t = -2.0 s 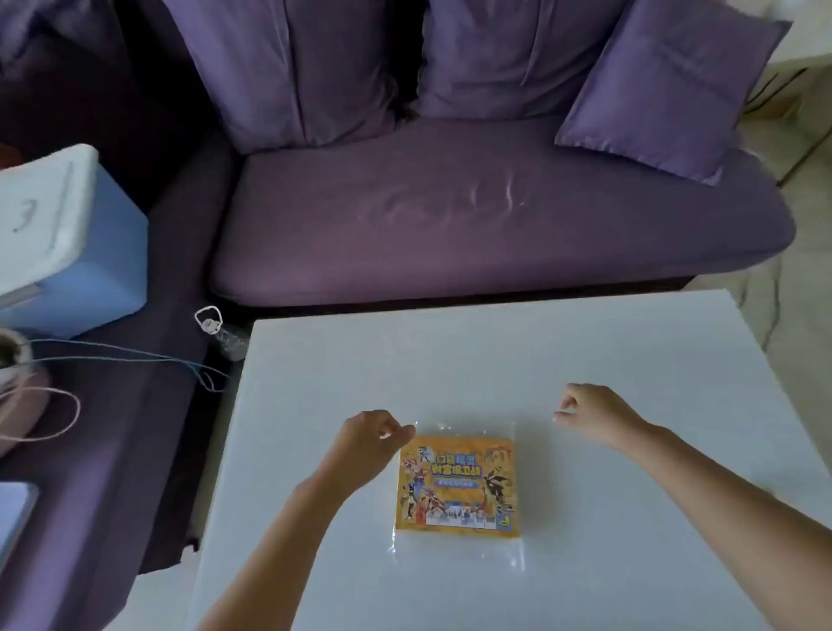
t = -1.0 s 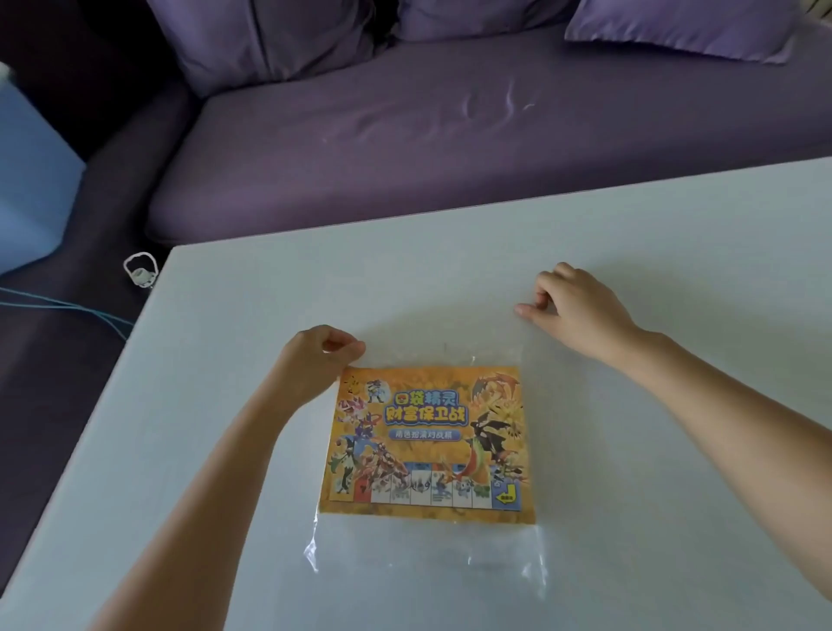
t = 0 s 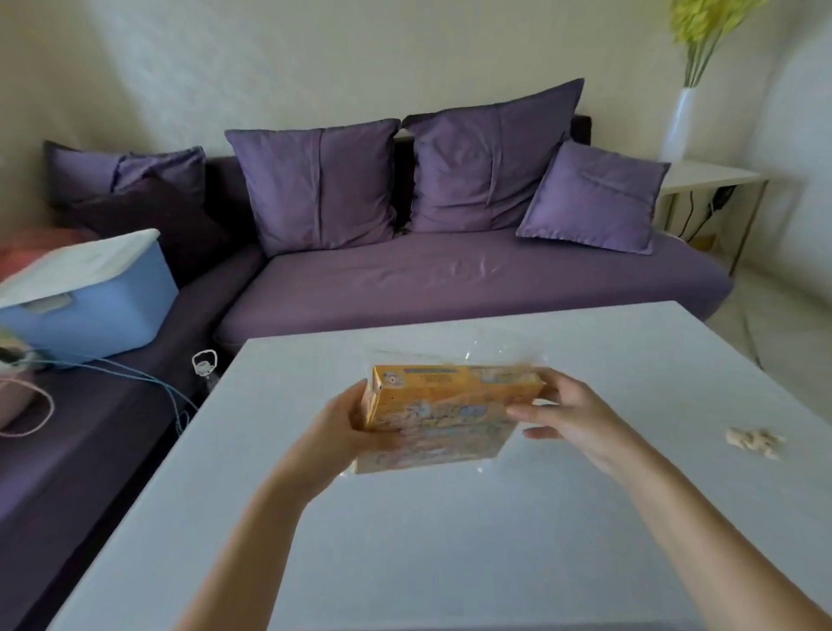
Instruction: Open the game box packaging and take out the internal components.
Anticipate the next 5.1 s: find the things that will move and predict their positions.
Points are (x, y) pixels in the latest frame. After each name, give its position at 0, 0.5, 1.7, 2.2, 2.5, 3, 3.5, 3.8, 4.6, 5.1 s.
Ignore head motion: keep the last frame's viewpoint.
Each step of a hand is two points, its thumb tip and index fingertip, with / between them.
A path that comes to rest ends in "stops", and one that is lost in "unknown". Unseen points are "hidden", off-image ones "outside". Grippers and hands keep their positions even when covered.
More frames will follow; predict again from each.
yellow game box: (445, 414) (450, 474) (457, 486) (457, 486) (453, 490) (455, 487) (452, 435) (492, 364) (443, 415) (478, 445)
clear plastic bag: (445, 414) (457, 478) (498, 486) (496, 492) (486, 490) (479, 482) (423, 429) (289, 399) (244, 461) (242, 465)
left hand: (404, 451)/(402, 403) (365, 502)/(401, 461) (457, 483)/(432, 444) (461, 490)/(437, 450) (398, 486)/(383, 487) (377, 451)/(407, 481) (320, 431)/(346, 425) (193, 468)/(207, 452) (199, 499)/(194, 508) (370, 437)/(414, 494)
right hand: (507, 414)/(508, 382) (531, 493)/(502, 458) (608, 499)/(617, 511) (555, 474)/(581, 492) (537, 483)/(528, 487) (508, 461)/(501, 474) (501, 400)/(486, 415) (520, 374)/(529, 361) (481, 419)/(481, 390) (521, 467)/(519, 416)

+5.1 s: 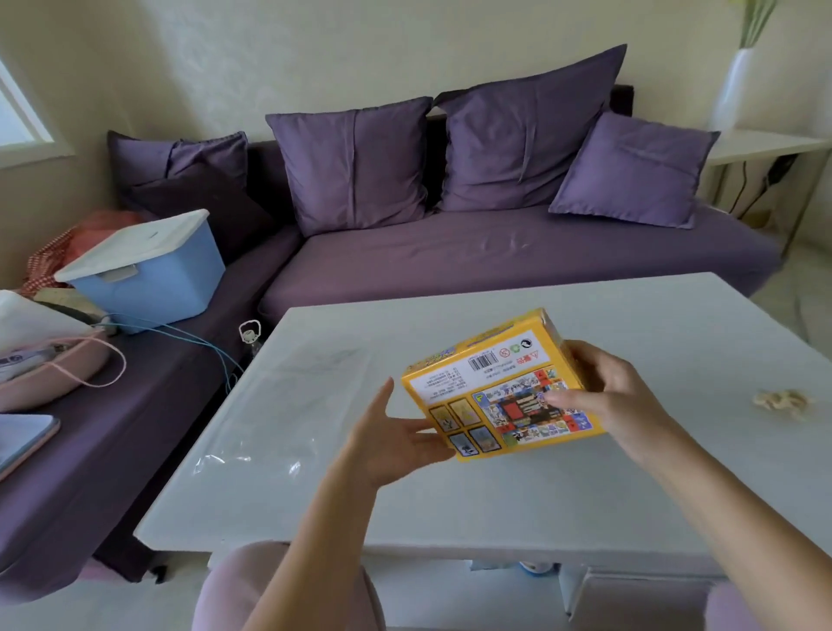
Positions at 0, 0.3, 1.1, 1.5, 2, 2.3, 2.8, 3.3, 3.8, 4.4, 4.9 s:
yellow game box: (502, 386) (509, 435) (503, 411) (506, 411) (498, 392) (512, 384) (518, 382) (516, 384) (506, 390) (500, 401) (415, 365)
folded colorful game board: hidden hidden hidden hidden hidden hidden hidden hidden hidden (609, 385) (617, 366)
clear plastic tray: hidden hidden hidden hidden hidden hidden hidden hidden (626, 349) (648, 326) (691, 367)
left hand: (403, 381)/(442, 436) (450, 401)/(490, 433) (458, 427)/(459, 398) (464, 423)/(461, 395) (471, 413)/(467, 391) (474, 389)/(482, 386) (464, 384)/(480, 385) (459, 381)/(475, 389) (446, 384)/(462, 401) (440, 389)/(456, 405) (365, 376)/(384, 377)
right hand: (540, 401)/(540, 358) (573, 435)/(567, 405) (576, 394)/(571, 407) (574, 411)/(571, 406) (554, 361)/(545, 369) (560, 371)/(560, 372) (568, 348)/(567, 363) (569, 356)/(558, 374) (605, 362)/(602, 365) (592, 384)/(588, 382) (639, 366)/(635, 368)

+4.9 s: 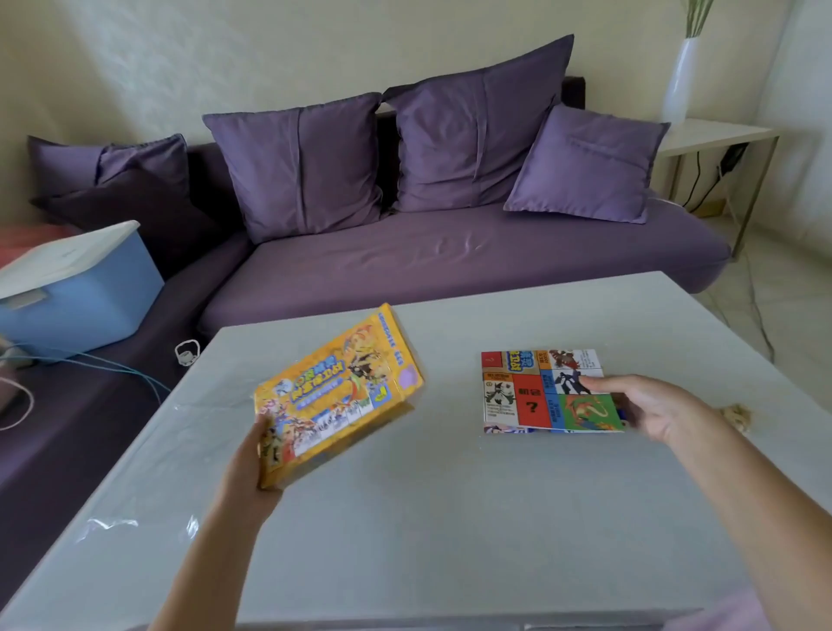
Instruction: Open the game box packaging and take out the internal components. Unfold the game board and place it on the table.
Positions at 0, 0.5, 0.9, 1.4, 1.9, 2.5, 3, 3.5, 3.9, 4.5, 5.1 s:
yellow game box: (335, 397) (194, 426) (192, 435) stops
folded colorful game board: (549, 390) (464, 410) (440, 423) (441, 426) (434, 412) (526, 339) (617, 417) (608, 425) stops
tan instruction booklet: hidden hidden hidden hidden (430, 447) (453, 424) (444, 424) (294, 439) stops
clear plastic tray: (598, 416) (500, 444) (495, 436) (436, 436) stops
stack of green play money: hidden hidden hidden hidden hidden (462, 451) (462, 451) (462, 451) (462, 451) (463, 456) (474, 418)
left hand: (272, 416)/(294, 415) (163, 464)/(158, 460) (168, 474)/(164, 476) (318, 428)/(318, 412) (375, 413)/(396, 428) (445, 429)/(425, 398) (417, 405)/(419, 412) (273, 454)/(258, 435) (411, 469)/(417, 438) (404, 481)/(412, 462) (410, 484)/(416, 456)
right hand: (574, 387)/(571, 389) (491, 409)/(494, 404) (468, 419)/(480, 427) (459, 432)/(492, 388) (461, 436)/(452, 400) (584, 366)/(569, 347) (614, 467)/(611, 461) (431, 463)/(440, 423) (419, 486)/(452, 452) (426, 474)/(446, 451) (451, 434)/(454, 442)

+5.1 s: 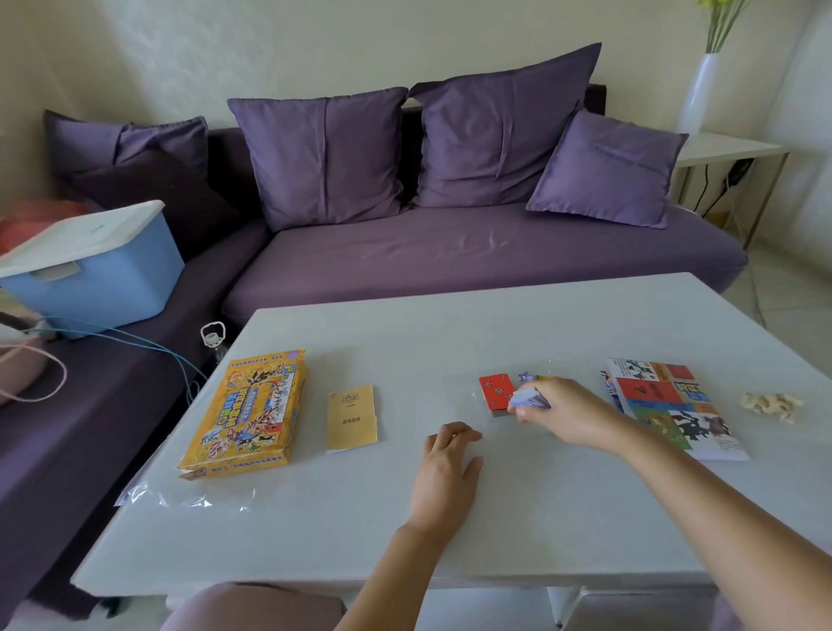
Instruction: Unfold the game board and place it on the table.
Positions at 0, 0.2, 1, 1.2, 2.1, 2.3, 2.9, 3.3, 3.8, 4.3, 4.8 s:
stack of green play money: (528, 399) (519, 394) (368, 463) (353, 472) stops
deck of red cards: (497, 392) (497, 392) (497, 392) (487, 389) (505, 398) (519, 406) (520, 408) (521, 417) (540, 421) (539, 416) (550, 408)
left hand: (475, 457)/(480, 432) (475, 435)/(470, 413) (344, 470)/(348, 474) (325, 475)/(328, 488) (496, 464)/(481, 439) (491, 462)/(481, 445) stops
right hand: (519, 410)/(521, 418) (519, 406)/(517, 415) (500, 401)/(500, 373) (480, 399)/(497, 397) (490, 407)/(517, 372) (486, 406)/(517, 376) (498, 407)/(517, 378) (511, 404)/(513, 378) (523, 399)/(530, 409) (529, 449)/(516, 418) (531, 448)/(544, 413)

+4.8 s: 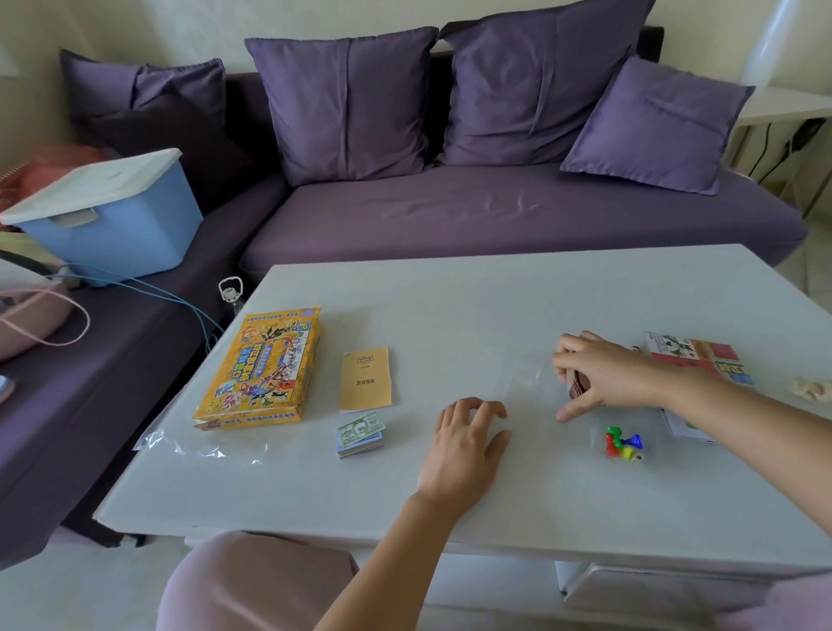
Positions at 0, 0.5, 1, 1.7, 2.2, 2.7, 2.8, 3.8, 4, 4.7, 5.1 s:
clear plastic tray: (572, 419) (572, 419) (572, 419) (572, 419) (605, 415) (568, 419) (553, 417) (505, 357) stops
deck of red cards: (576, 381) (558, 367) (488, 418) (427, 407) (298, 454) (310, 453) (314, 452) (308, 464) stops
bunch of colorful pawns: (623, 444) (623, 444) (623, 444) (623, 444) (623, 444) (650, 479) (633, 477) hidden hidden hidden (589, 388)
bunch of small star tokens: hidden hidden hidden (622, 383) (622, 383) (591, 391) (578, 391) (564, 358) stops
left hand: (506, 431)/(502, 414) (493, 400)/(491, 401) (513, 426)/(516, 442) (425, 402)/(421, 422) (293, 453)/(288, 456) (298, 443)/(282, 466) (303, 444)/(284, 471) (518, 452)/(518, 421) (487, 431)/(503, 415) (474, 434)/(501, 423) (479, 449)/(503, 425)
right hand: (553, 422)/(570, 386) (521, 396)/(545, 365) (473, 455)/(445, 377) (418, 452)/(401, 348) (500, 424)/(518, 400) (483, 465)/(474, 433) (476, 464)/(466, 432) (560, 403)/(580, 425) (572, 397)/(577, 422) (587, 329)/(597, 369) (566, 391)/(598, 398)

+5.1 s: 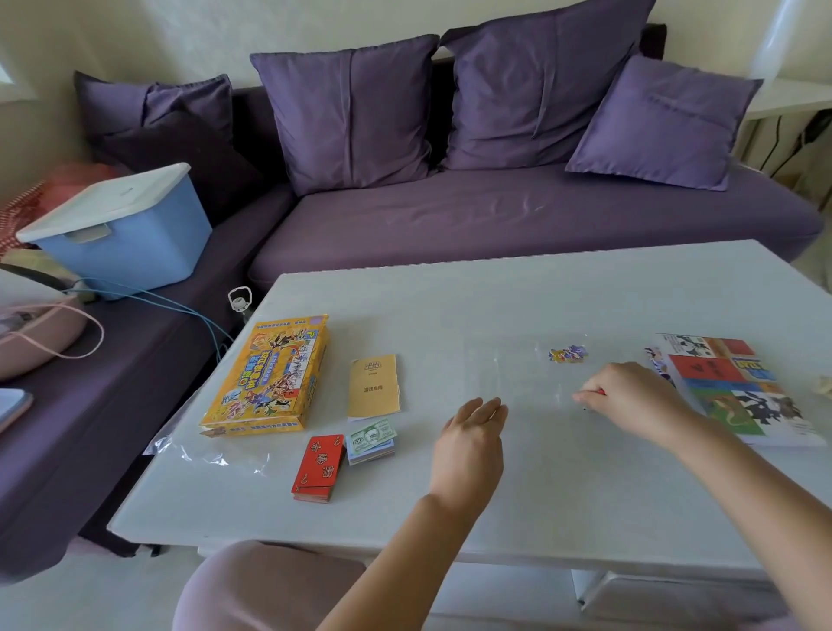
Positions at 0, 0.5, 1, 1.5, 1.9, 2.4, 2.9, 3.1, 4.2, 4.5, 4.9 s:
clear plastic tray: (536, 377) (536, 377) (536, 377) (536, 377) (536, 377) (536, 377) (536, 377) (536, 377) (543, 350) (497, 300) (381, 288)
bunch of colorful pawns: (599, 392) (530, 428) (443, 473) (404, 470) (406, 468) (423, 467) stops
bunch of small star tokens: (568, 354) (568, 354) (568, 354) (568, 354) (568, 354) (568, 354) (568, 354) hidden hidden hidden (433, 395)
left hand: (488, 455)/(512, 431) (484, 443)/(514, 439) (365, 423)/(381, 407) (339, 422)/(350, 417) (343, 419)/(352, 419) (346, 413)/(355, 409) (455, 379)/(463, 356) (477, 389)/(481, 377) (494, 405)/(484, 391) (461, 354)/(452, 357) (363, 354)/(357, 354)
right hand: (577, 395)/(610, 401) (584, 365)/(604, 383) (419, 470)/(438, 468) (393, 475)/(405, 461) (384, 472)/(403, 444) (373, 456)/(401, 403) (542, 340)/(543, 333) (524, 340)/(542, 337) (595, 313)/(614, 349) (595, 331)/(603, 366) (418, 402)/(434, 405)

